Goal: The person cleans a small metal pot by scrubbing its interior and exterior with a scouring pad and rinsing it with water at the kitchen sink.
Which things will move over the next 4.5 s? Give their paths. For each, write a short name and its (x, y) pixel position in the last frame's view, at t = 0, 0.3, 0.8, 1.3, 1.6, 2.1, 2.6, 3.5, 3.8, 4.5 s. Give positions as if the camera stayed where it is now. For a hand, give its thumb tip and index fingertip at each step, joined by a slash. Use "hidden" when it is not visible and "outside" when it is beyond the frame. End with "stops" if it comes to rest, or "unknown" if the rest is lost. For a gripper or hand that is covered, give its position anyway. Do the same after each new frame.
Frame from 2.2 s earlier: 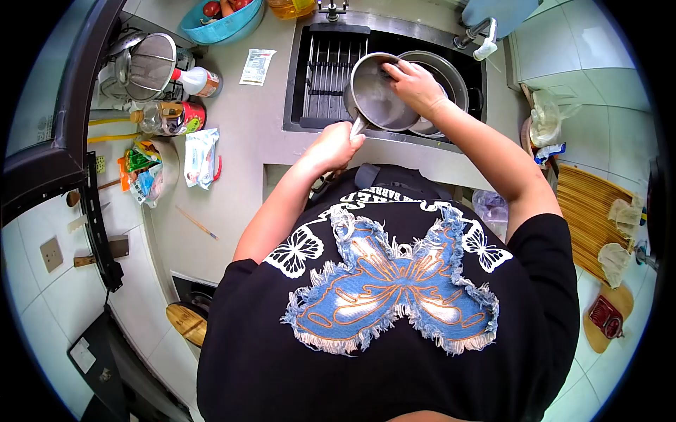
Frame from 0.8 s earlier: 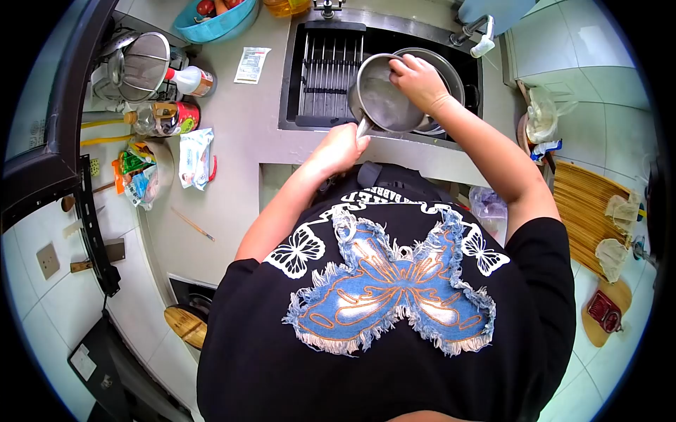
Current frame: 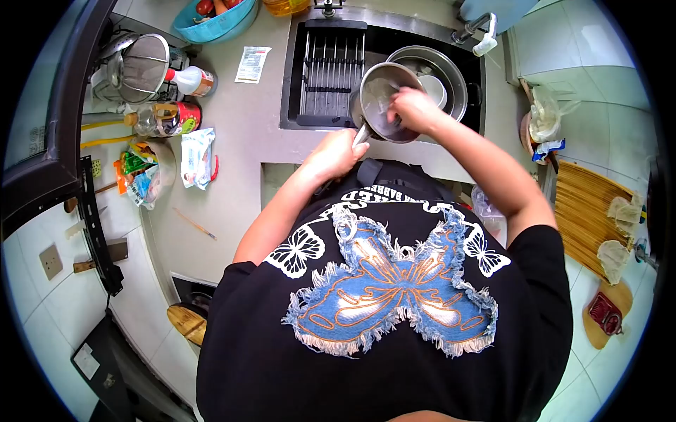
small steel saucepan with long handle: (387, 101) (388, 98) (386, 85) (387, 93) (386, 93) (380, 88) (390, 99) (385, 98) (382, 105) (383, 109)
steel wool scouring pad: (393, 114) (390, 78) (399, 101) (404, 76) (376, 123) (373, 113) hidden hidden hidden hidden
right hand: (399, 121)/(395, 118) (400, 89)/(396, 87) (403, 104)/(405, 102) (412, 89)/(409, 85) (381, 122)/(386, 119) (377, 118)/(374, 106) (366, 124)/(370, 121) (378, 137)/(371, 125) (381, 106)/(377, 102) (378, 114)/(378, 111)

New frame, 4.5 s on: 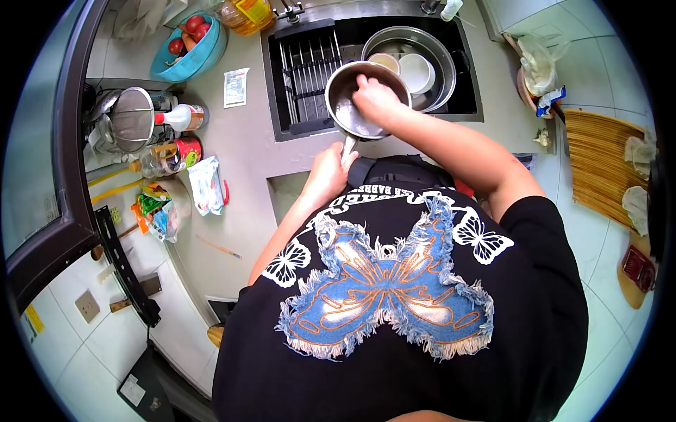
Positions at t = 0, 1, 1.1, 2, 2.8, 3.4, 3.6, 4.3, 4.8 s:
small steel saucepan with long handle: (361, 101) (364, 96) (357, 100) (354, 97) (343, 85) (345, 86) (339, 82) (338, 97) (335, 83)
steel wool scouring pad: hidden hidden hidden (349, 69) (342, 110) (320, 51) (359, 58) hidden hidden
left hand: (355, 153)/(341, 159) (355, 153)/(342, 155) (355, 152)/(341, 155) (346, 147)/(334, 147) (337, 142)/(326, 150) (344, 146)/(331, 144) (341, 143)/(330, 145) (307, 140)/(301, 145) (277, 114)/(290, 113)
right hand: (363, 105)/(363, 102) (347, 127)/(343, 123) (360, 103)/(356, 97) (358, 58)/(349, 62) (336, 118)/(326, 108) (323, 65)/(318, 54) (357, 70)/(355, 59) (382, 126)/(368, 118) (350, 121)/(345, 110)

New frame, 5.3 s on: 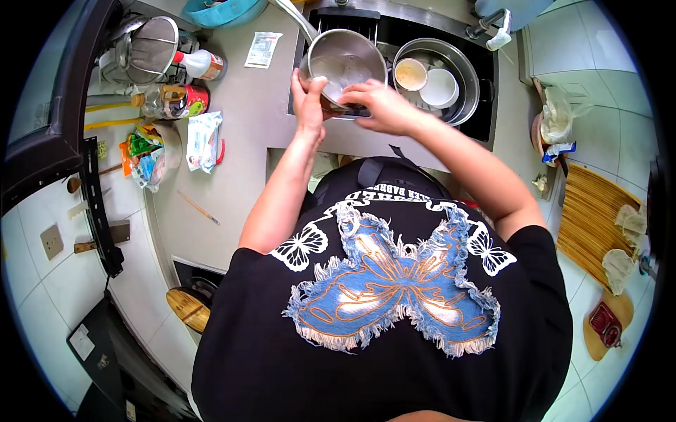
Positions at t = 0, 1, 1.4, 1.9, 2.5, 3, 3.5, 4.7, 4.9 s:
small steel saucepan with long handle: (344, 71) (350, 84) (357, 92) (348, 75) (342, 75) (341, 69) (300, 73) (371, 82) (397, 80)
steel wool scouring pad: (355, 105) (371, 80) (369, 80) (343, 100) (368, 100) hidden hidden hidden hidden
left hand: (323, 79)/(302, 71) (340, 89)/(310, 70) (343, 92)/(317, 75) (328, 82)/(308, 78) (314, 75)/(299, 74) (308, 65)/(289, 66) (286, 97)/(263, 95) (352, 76)/(344, 67) (373, 70)/(368, 67)
right hand: (359, 121)/(342, 105) (383, 94)/(370, 93) (382, 101)/(378, 103) (331, 89)/(322, 90) (370, 110)/(363, 95) (373, 102)/(362, 101) (313, 118)/(300, 107) (383, 108)/(387, 106) (376, 89)/(362, 90)

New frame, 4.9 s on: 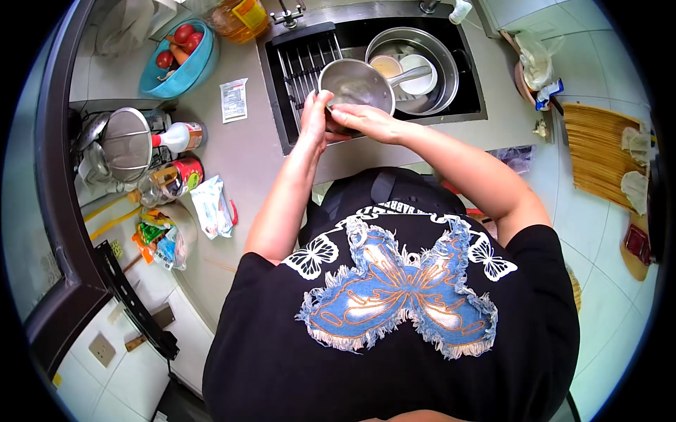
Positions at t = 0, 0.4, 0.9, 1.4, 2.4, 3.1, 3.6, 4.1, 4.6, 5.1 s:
small steel saucepan with long handle: (355, 93) (352, 79) (329, 77) (338, 78) (357, 87) (344, 84) (350, 73) (357, 82) (328, 54) (334, 46)
steel wool scouring pad: hidden hidden hidden hidden (343, 110) hidden hidden hidden (329, 108) (331, 101)
left hand: (329, 94)/(325, 91) (326, 74)/(297, 77) (306, 85)/(295, 74) (314, 82)/(307, 70) (328, 91)/(335, 97) (317, 78)/(320, 87) (302, 69)/(320, 78) (336, 143)/(338, 145) (301, 102)/(338, 122) (302, 95)/(341, 115)
right hand: (337, 114)/(327, 117) (374, 114)/(366, 109) (359, 100)/(359, 100) (357, 108)/(348, 112) (348, 124)/(338, 118) (375, 100)/(374, 98) (384, 99)/(382, 101) (399, 66)/(384, 64) (339, 117)/(324, 102) (341, 105)/(328, 96)

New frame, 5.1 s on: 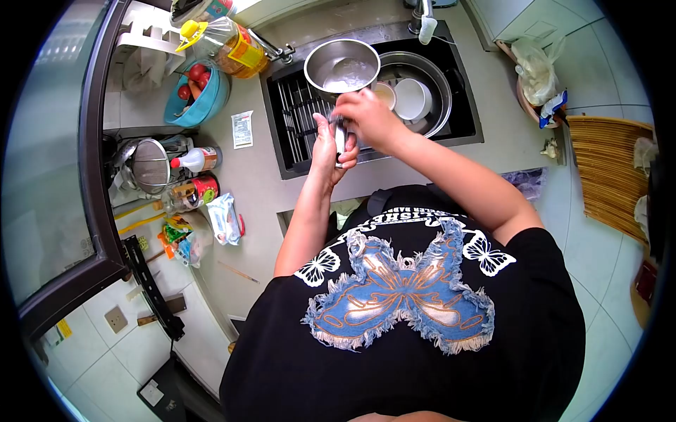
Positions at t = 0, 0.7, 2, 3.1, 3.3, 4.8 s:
small steel saucepan with long handle: (342, 69) (341, 57) (342, 53) (395, 62) (404, 57) (394, 110)
steel wool scouring pad: (340, 119) (330, 137) (347, 92) (400, 89) (427, 54) hidden
left hand: (314, 114)/(350, 133) (298, 109)/(345, 118) (330, 112)/(349, 122) (358, 122)/(370, 139) (363, 116)/(374, 135) (339, 160)/(340, 184)
right hand: (350, 123)/(337, 115) (342, 142)/(328, 133) (358, 104)/(356, 95) (393, 109)/(388, 91) (421, 60)/(426, 43) (417, 95)/(407, 90)

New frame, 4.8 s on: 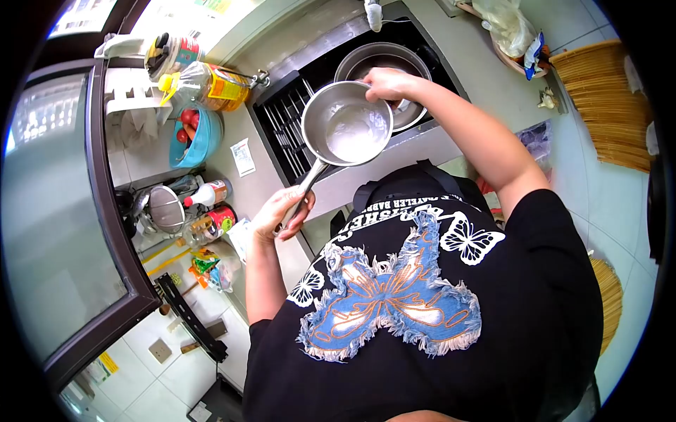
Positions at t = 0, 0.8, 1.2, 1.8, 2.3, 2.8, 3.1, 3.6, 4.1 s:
small steel saucepan with long handle: (348, 123) (340, 110) (334, 111) (341, 110) (311, 102) (320, 82) (321, 86) (314, 82) (314, 91)
steel wool scouring pad: hidden hidden (342, 71) (339, 65) (337, 59) (343, 42) (354, 77) hidden hidden
left hand: (301, 187)/(309, 206) (335, 133)/(328, 121) (328, 137)/(313, 116) (334, 135)/(323, 122) (305, 125)/(312, 115) (315, 113)/(331, 99) (317, 117)/(332, 106) (307, 110)/(331, 108) (313, 123)/(342, 118)
right hand: (373, 99)/(365, 97) (376, 106)/(371, 95) (358, 99)/(344, 93) (367, 129)/(363, 124) (339, 68)/(332, 42) (344, 39)/(336, 30) (358, 92)/(350, 66) (343, 88)/(332, 62) (343, 74)/(335, 52)

